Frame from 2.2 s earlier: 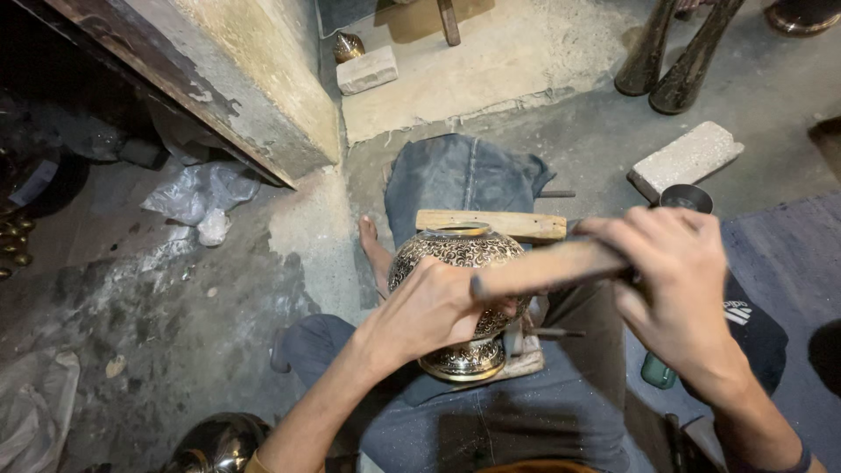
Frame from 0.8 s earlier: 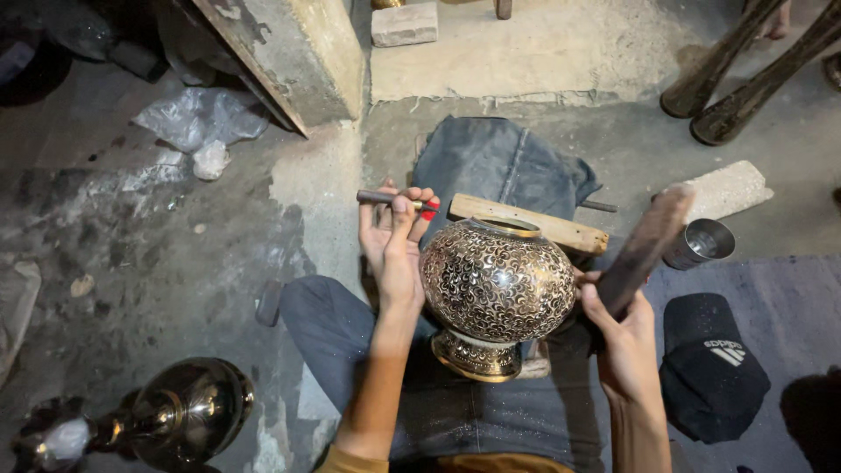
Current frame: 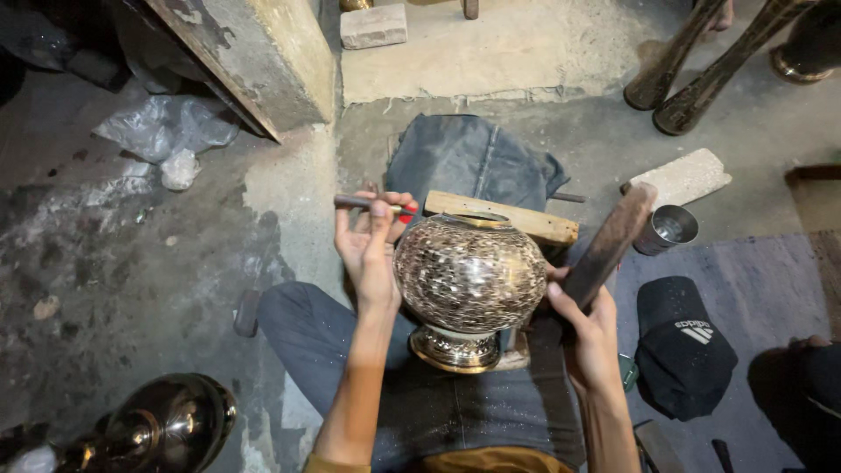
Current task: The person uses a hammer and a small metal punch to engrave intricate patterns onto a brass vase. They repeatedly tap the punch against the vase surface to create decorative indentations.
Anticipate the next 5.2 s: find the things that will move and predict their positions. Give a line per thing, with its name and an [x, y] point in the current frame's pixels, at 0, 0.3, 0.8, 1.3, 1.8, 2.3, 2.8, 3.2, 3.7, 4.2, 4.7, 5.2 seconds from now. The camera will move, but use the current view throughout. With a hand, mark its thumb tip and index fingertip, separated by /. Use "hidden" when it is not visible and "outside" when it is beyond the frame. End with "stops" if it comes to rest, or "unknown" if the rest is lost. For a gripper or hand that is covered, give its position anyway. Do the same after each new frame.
small metal punch: [371, 204] [370, 201] [374, 201] [418, 221] [493, 233] [494, 236] [480, 237] [478, 241] [491, 229] [493, 229] [487, 225] [485, 227]
wooden stick mallet: [606, 252] [604, 270] [623, 253] [686, 288] [688, 196] [685, 168] [674, 154] [545, 199] [605, 146] [665, 168] [588, 164] [587, 168]
left hand: [380, 206]/[371, 197] [379, 198]/[373, 190] [386, 200]/[378, 190] [432, 242]/[432, 222] [473, 250]/[508, 217] [464, 255]/[492, 221] [449, 246]/[483, 225] [444, 250]/[477, 241] [463, 245]/[502, 220] [456, 242]/[493, 218] [452, 239]/[498, 212] [457, 240]/[492, 222]
right hand: [555, 288]/[558, 271] [559, 312]/[570, 280] [567, 293]/[574, 271] [609, 292]/[632, 279] [649, 221]/[677, 177] [638, 208]/[625, 178] [617, 203]/[603, 167] [605, 214]/[578, 150] [630, 197]/[636, 126] [635, 208]/[608, 170] [610, 214]/[603, 166] [598, 231]/[580, 160]

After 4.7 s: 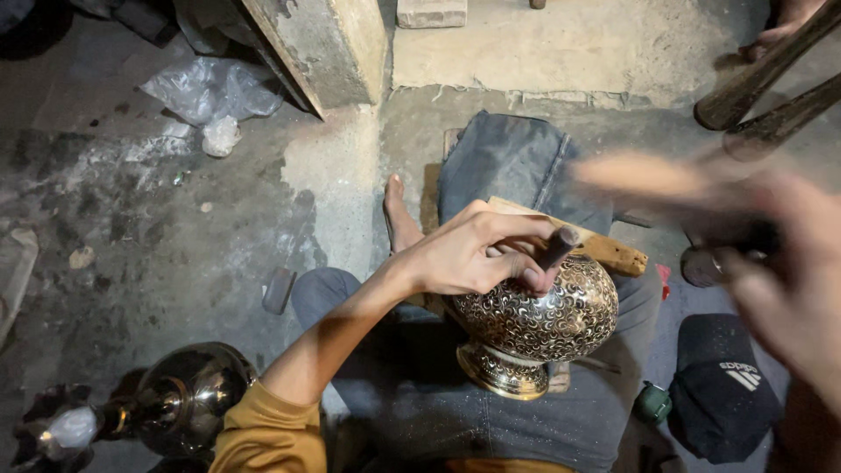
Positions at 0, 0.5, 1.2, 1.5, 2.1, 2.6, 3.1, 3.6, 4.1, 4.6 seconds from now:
small metal punch: [557, 250] [557, 252] [528, 236] [547, 244] [543, 249] [551, 246] [534, 220] [570, 230] stops
wooden stick mallet: [677, 197] [678, 203] [693, 190] [708, 163] [573, 211] [591, 189] [680, 240] [747, 272] [670, 160] [653, 164]
left hand: [516, 258]/[572, 237] [523, 261]/[565, 248] [527, 253]/[540, 231] [533, 262]/[557, 234] [524, 260]/[545, 246] [526, 262]/[552, 233] [529, 240]/[550, 227] [562, 261]/[573, 232] [545, 246]/[568, 225] [550, 253]/[573, 228]
right hand: [692, 254]/[696, 203] [676, 270]/[675, 194] [674, 256]/[706, 172] [719, 223]/[752, 156] [637, 244]/[624, 160] [623, 235]/[616, 152] [678, 286]/[711, 224] [684, 290]/[720, 272] [670, 224]/[694, 161] [674, 230]/[686, 159]

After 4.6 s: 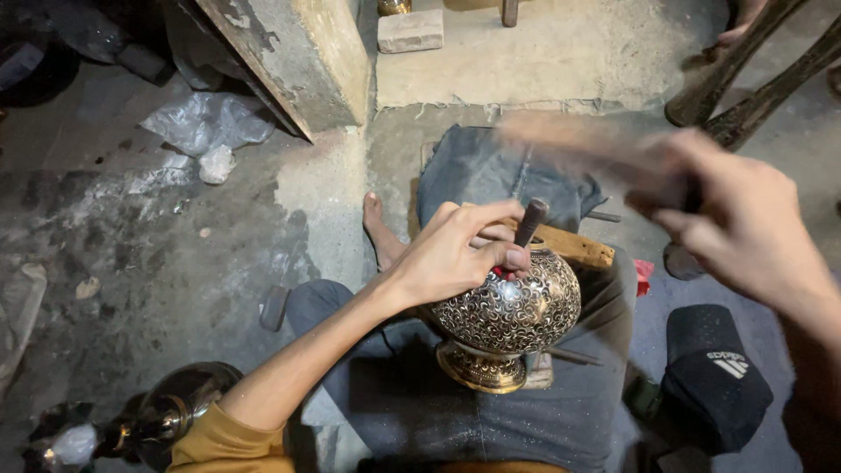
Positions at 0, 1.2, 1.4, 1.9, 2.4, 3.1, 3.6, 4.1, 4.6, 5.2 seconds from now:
small metal punch: [527, 227] [530, 233] [526, 233] [527, 233] [520, 228] [521, 228] [531, 226] [547, 232] stops
wooden stick mallet: [602, 160] [574, 207] [684, 145] [574, 199] [739, 110] [683, 104] [724, 209] [735, 167] [758, 143] [782, 178]
right hand: [628, 220]/[630, 154] [620, 260]/[611, 180] [645, 245]/[674, 162] [635, 250]/[612, 166] [620, 206]/[658, 123] [641, 231]/[654, 154] [647, 272]/[682, 228] [641, 230]/[687, 169] [642, 226]/[686, 158] [654, 226]/[715, 170]

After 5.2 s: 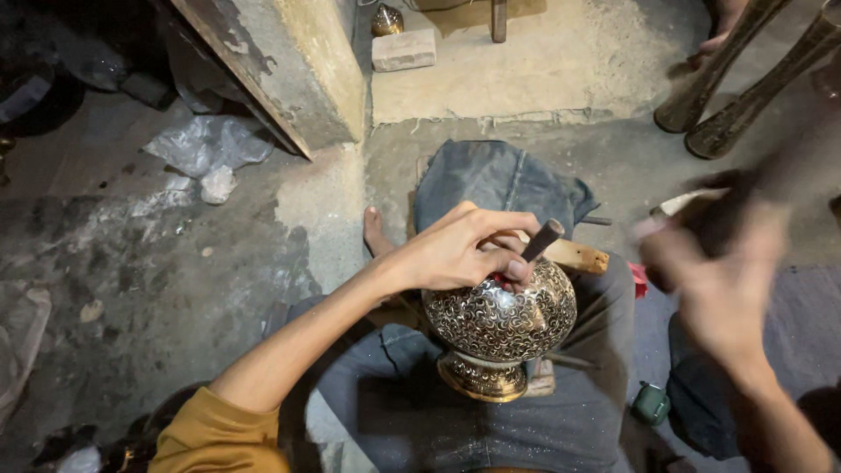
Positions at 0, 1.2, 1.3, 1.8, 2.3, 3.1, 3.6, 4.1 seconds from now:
small metal punch: [539, 243] [528, 237] [445, 216] [481, 235] [533, 239] [404, 213] [436, 250] [514, 290]
wooden stick mallet: [762, 177] [651, 247] [679, 249] [691, 254] [751, 199] [625, 265] [722, 302] [703, 255]
left hand: [515, 257]/[537, 242] [496, 241]/[530, 234] [457, 219]/[477, 206] [481, 253]/[487, 241] [513, 261]/[534, 240] [423, 216]/[415, 207] [455, 261]/[454, 253] [491, 299]/[518, 276]
right hand: [644, 229]/[698, 172] [631, 284]/[658, 245] [616, 288]/[646, 261] [627, 290]/[656, 267] [674, 226]/[704, 201] [582, 297]/[588, 272] [648, 299]/[675, 290] [667, 278]/[688, 235]

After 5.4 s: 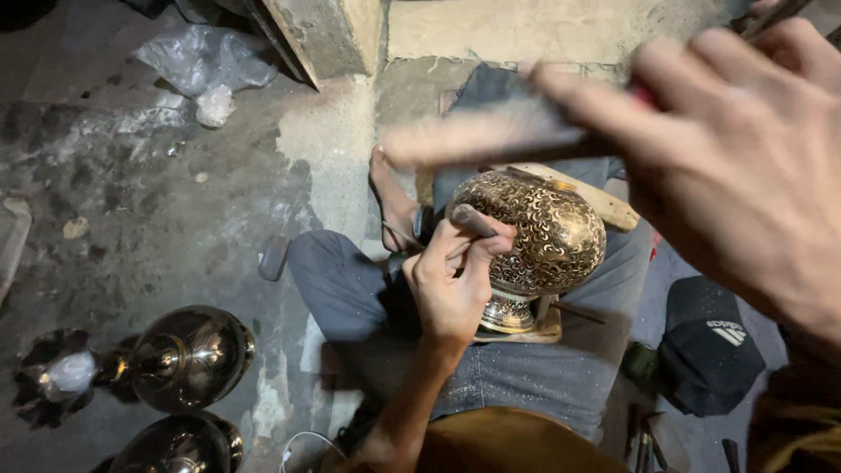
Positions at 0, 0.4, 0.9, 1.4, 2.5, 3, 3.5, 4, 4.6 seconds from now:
small metal punch: [478, 223] [519, 217] [526, 224] [528, 217] [532, 235] hidden hidden hidden [550, 230]
wooden stick mallet: [513, 134] [582, 143] [615, 188] [798, 144] [718, 291] [556, 215] [541, 205] [558, 207] [643, 189]
left hand: [495, 234]/[493, 227] [510, 225]/[524, 204] [517, 232]/[532, 210] [500, 225]/[529, 204] [507, 236]/[539, 218] [518, 243]/[536, 221] [520, 241]/[533, 221] [523, 240]/[537, 222] [520, 239]/[544, 214]
right hand: [620, 147]/[569, 93] [590, 205]/[604, 101] [680, 197]/[662, 139] [720, 176]/[745, 131] [651, 263]/[701, 249] [650, 212]/[631, 154] [638, 196]/[614, 143] [646, 210]/[616, 145] [657, 229]/[659, 154]

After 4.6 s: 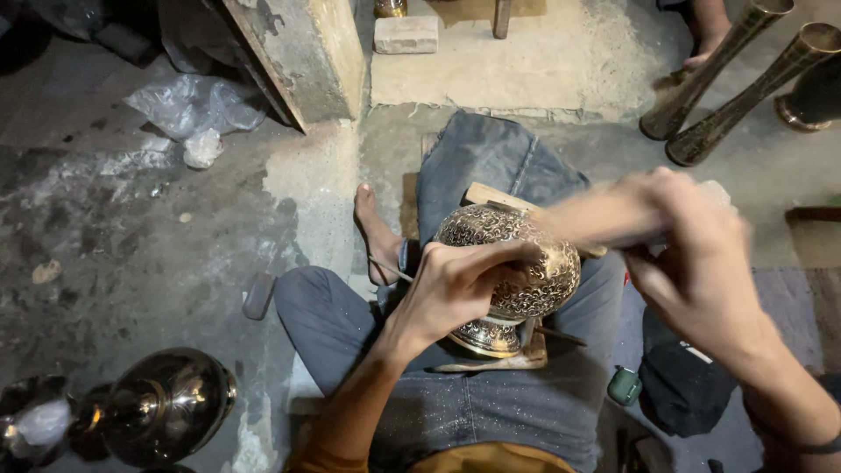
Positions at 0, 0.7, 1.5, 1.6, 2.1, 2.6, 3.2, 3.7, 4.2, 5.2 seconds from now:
small metal punch: [532, 256] [542, 258] [533, 257] [532, 257] [531, 257] [530, 258] [527, 262] [515, 251] [520, 259] [531, 260]
wooden stick mallet: [611, 217] [621, 218] [592, 247] [638, 239] [589, 237] [648, 191] [679, 231] [746, 212] [557, 230] [616, 233]
left hand: [505, 266]/[526, 242] [523, 276]/[535, 252] [522, 277]/[538, 268] [515, 268]/[537, 251] [506, 265]/[522, 248] [512, 273]/[525, 252] [513, 281]/[530, 248] [493, 258]/[516, 244] [506, 268]/[518, 253] [499, 266]/[525, 251]
right hand: [627, 252]/[622, 186] [637, 259]/[619, 191] [643, 275]/[622, 206] [645, 278]/[643, 202] [654, 270]/[616, 202] [651, 225]/[643, 146] [664, 267]/[663, 206] [656, 220]/[687, 152] [648, 229]/[590, 172] [643, 264]/[611, 189]

